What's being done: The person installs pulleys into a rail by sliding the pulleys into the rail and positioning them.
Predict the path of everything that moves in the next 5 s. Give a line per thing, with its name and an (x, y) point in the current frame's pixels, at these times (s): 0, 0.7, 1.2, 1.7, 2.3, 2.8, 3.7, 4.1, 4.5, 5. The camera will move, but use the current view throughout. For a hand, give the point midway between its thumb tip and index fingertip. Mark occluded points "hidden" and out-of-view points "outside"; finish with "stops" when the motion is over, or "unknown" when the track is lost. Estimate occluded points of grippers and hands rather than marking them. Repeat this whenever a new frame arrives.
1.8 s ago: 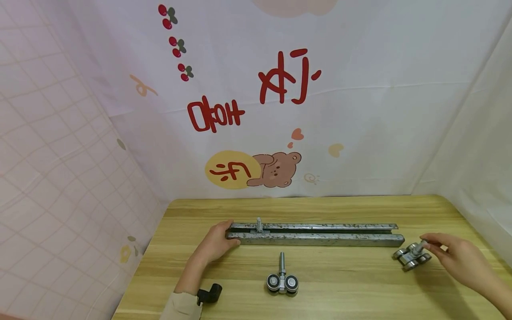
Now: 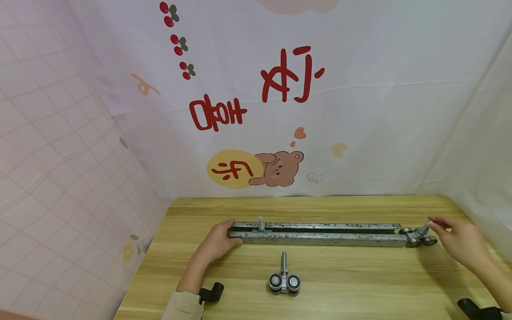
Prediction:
metal four-wheel pulley with bolt: (418, 236) (413, 235) (408, 235) (402, 233) (395, 232) (387, 232) (378, 231) (373, 231) (370, 231) (366, 230)
right hand: (432, 222) (425, 222) (419, 222) (412, 222) (403, 222) (395, 223) (385, 222) (380, 223) (376, 223) (372, 223)

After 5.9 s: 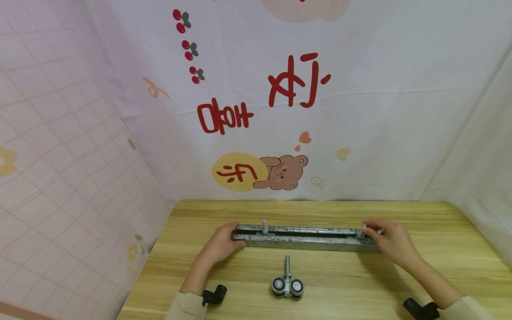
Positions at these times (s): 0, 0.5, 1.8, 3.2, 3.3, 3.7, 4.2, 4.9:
metal four-wheel pulley with bolt: (360, 235) (352, 235) (339, 234) (324, 233) stops
right hand: (365, 228) (357, 228) (343, 228) (327, 227) (326, 227) (324, 226) (323, 225) (298, 246)

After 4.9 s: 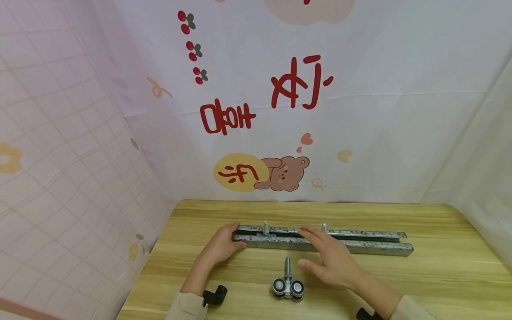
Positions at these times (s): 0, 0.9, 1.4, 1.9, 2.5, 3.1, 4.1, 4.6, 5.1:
metal four-wheel pulley with bolt: (288, 284) (288, 284) (288, 285) (289, 287) (288, 293) (292, 286) (303, 283) (311, 281) (319, 278)
right hand: (298, 247) (285, 260) (285, 268) (287, 267) (285, 271) (293, 281) (307, 280) (314, 277) (323, 274)

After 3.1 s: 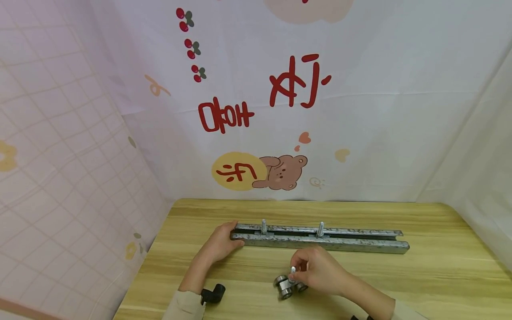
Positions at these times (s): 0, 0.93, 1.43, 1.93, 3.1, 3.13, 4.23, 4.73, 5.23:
metal four-wheel pulley with bolt: (290, 284) (301, 281) (308, 279) (316, 276) (332, 273) (333, 273) (348, 271) (355, 270) (360, 269)
right hand: (291, 278) (305, 277) (312, 275) (321, 272) (337, 268) (338, 268) (355, 265) (362, 263) (368, 262)

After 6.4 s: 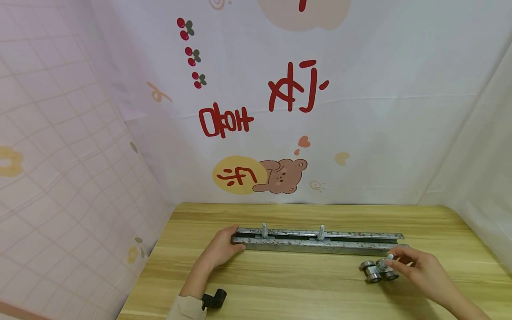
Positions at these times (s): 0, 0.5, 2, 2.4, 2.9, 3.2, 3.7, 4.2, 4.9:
metal four-wheel pulley with bolt: (379, 270) (387, 269) (407, 265) (413, 264) (419, 262) (422, 262) (429, 258) (430, 252) (422, 247)
right hand: (389, 261) (399, 261) (420, 252) (426, 250) (434, 249) (437, 248) (446, 245) (446, 237) (437, 232)

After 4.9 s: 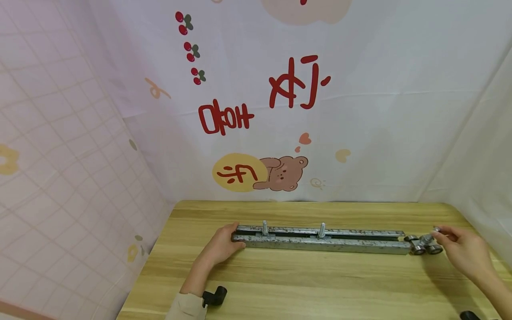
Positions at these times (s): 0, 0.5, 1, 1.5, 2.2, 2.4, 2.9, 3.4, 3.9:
metal four-wheel pulley with bolt: (423, 244) (421, 243) (418, 242) (413, 241) (405, 239) (401, 238) (392, 237) (382, 236) (377, 236)
right hand: (438, 230) (435, 230) (432, 230) (425, 231) (415, 232) (411, 231) (400, 230) (390, 230) (383, 231)

